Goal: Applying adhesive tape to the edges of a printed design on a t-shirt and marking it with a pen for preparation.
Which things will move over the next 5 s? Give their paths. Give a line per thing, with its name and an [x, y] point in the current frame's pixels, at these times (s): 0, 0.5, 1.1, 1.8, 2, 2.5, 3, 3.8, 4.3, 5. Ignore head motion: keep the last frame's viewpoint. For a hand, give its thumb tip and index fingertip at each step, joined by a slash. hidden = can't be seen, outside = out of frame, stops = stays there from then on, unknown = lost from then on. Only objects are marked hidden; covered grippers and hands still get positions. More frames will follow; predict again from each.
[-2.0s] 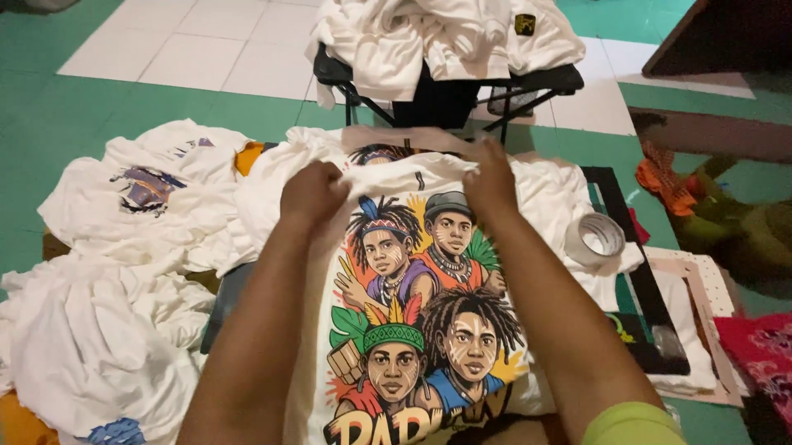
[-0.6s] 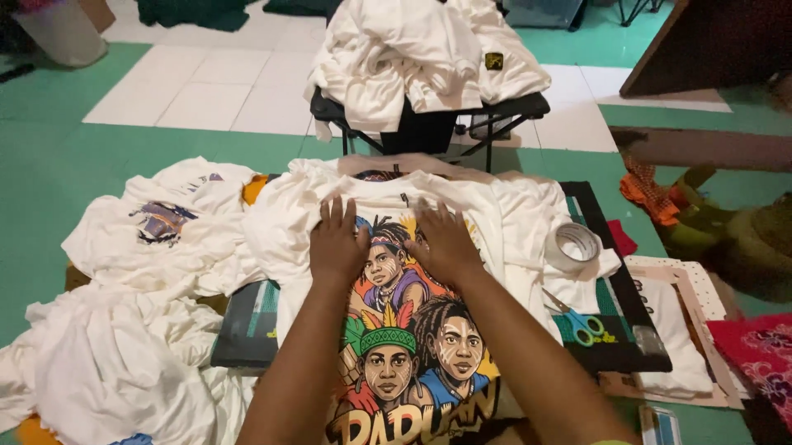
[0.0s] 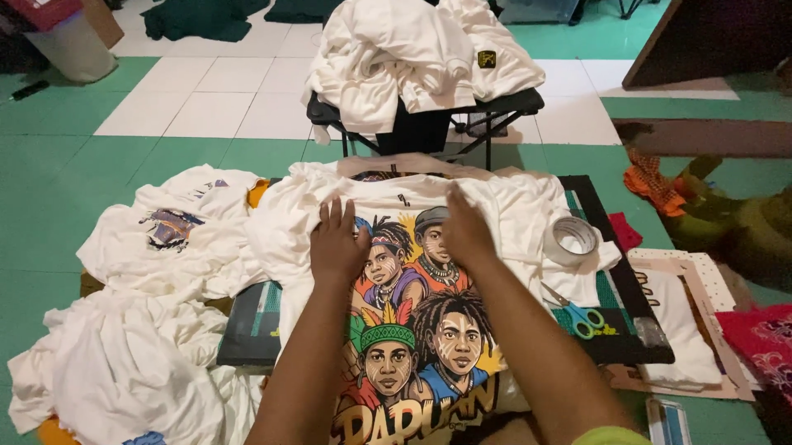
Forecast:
left hand: [365, 229]/[349, 204] [364, 229]/[349, 204] [366, 230]/[350, 206] [372, 269]/[372, 260] [403, 344]/[393, 322] [434, 402]/[436, 381] outside outside [355, 400]/[361, 400] [389, 394]/[373, 341]
right hand: [452, 226]/[452, 193] [477, 197]/[480, 170] [451, 214]/[451, 176] [515, 308]/[529, 273] [516, 315]/[525, 265] [541, 294]/[556, 254] [546, 296]/[556, 256] [551, 307]/[570, 267] [481, 387]/[492, 317] [517, 410]/[507, 338]

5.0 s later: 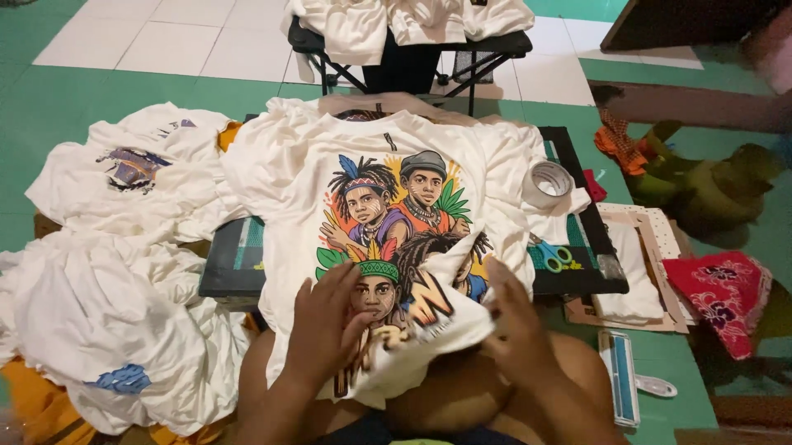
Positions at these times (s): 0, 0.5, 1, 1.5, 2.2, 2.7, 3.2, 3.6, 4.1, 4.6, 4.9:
left hand: [371, 317]/[357, 270] [370, 318]/[358, 276] [369, 315]/[356, 275] [367, 314]/[355, 275] [371, 315]/[360, 275] [362, 301]/[352, 286] [414, 186]/[409, 166] [381, 179]/[363, 156] [400, 163]/[410, 140] [400, 165]/[404, 142] [398, 175]/[386, 146]
right hand: [488, 332]/[484, 266] [531, 403]/[480, 358] [475, 315]/[484, 262] [469, 307]/[475, 259] [484, 297]/[490, 244] [517, 296]/[523, 250] [400, 179]/[406, 149] [412, 182]/[421, 153] [453, 142]/[479, 114] [398, 184]/[404, 162] [413, 174]/[422, 134]

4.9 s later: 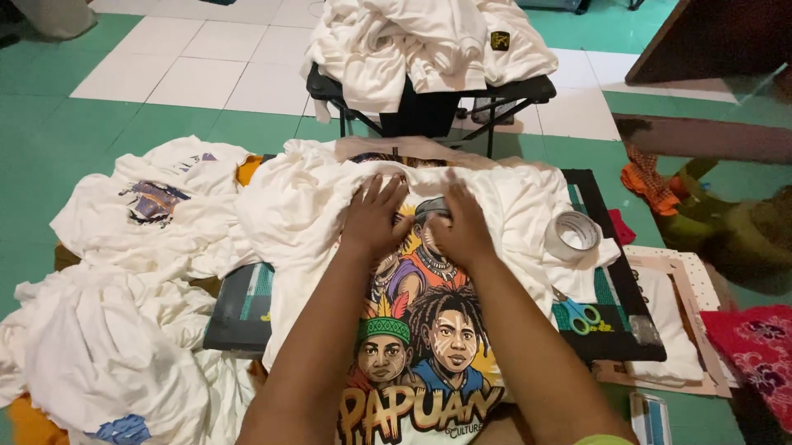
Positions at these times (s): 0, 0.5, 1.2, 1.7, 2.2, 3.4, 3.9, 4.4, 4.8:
left hand: [415, 218]/[404, 186] [416, 220]/[403, 185] [415, 221]/[402, 186] [413, 221]/[401, 186] [413, 221]/[402, 185] [411, 221]/[421, 192] [417, 199]/[426, 175] stops
right hand: [431, 219]/[441, 177] [419, 236]/[427, 204] [456, 194]/[463, 168] [459, 183]/[461, 169] [457, 174]/[475, 155] [431, 207]/[440, 176] [436, 205]/[443, 163] [422, 226]/[434, 188] [421, 234]/[430, 204]

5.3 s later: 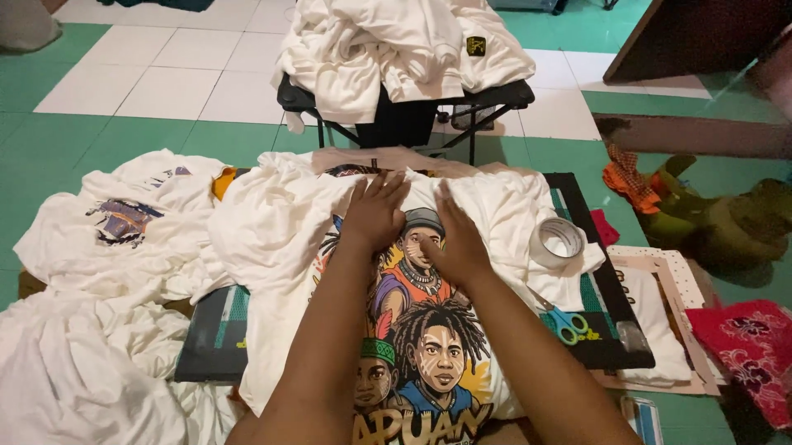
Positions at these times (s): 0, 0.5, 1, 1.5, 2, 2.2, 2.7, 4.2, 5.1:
left hand: [397, 211]/[407, 186] [397, 212]/[407, 185] [397, 211]/[408, 185] [398, 212]/[407, 186] [397, 212]/[408, 185] [398, 211]/[409, 185] [371, 205]/[375, 183] [336, 243]/[334, 217] [333, 243]/[329, 212]
right hand: [418, 237]/[435, 189] [412, 241]/[429, 194] [413, 240]/[425, 210] [410, 243]/[423, 215] [419, 234]/[429, 199] [430, 232]/[434, 193] [419, 238]/[437, 202] [421, 218]/[430, 186] [387, 234]/[412, 183]

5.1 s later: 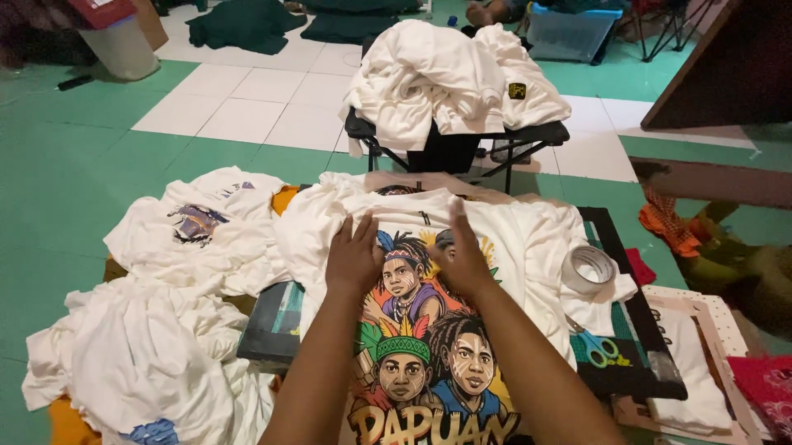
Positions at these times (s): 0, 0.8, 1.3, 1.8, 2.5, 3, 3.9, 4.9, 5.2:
right hand: [426, 241]/[451, 198] [416, 260]/[424, 217] [413, 274]/[415, 235] [416, 271]/[420, 228] [417, 274]/[417, 237] [419, 274]/[420, 243] stops

